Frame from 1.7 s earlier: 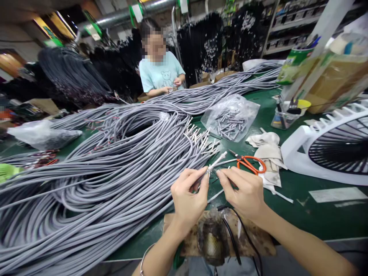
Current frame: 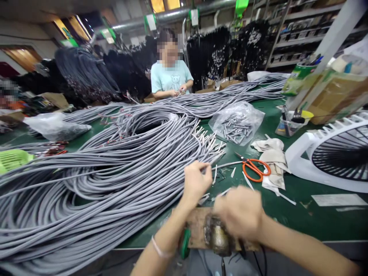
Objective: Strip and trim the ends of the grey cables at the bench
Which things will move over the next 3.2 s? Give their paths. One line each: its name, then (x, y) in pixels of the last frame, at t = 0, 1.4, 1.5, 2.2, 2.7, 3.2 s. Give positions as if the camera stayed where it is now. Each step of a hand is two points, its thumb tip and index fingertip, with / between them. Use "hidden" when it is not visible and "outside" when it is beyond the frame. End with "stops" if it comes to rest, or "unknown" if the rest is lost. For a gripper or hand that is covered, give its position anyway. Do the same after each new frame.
left hand: (212, 168)/(214, 166) (218, 173)/(218, 168) (217, 173)/(218, 169) (213, 172)/(214, 166) (209, 168)/(210, 167) (213, 169)/(214, 168)
right hand: (222, 183)/(220, 191) (222, 170)/(224, 182) (223, 171)/(223, 181) (223, 172)/(222, 178) (216, 192)/(214, 197) (221, 171)/(223, 183)

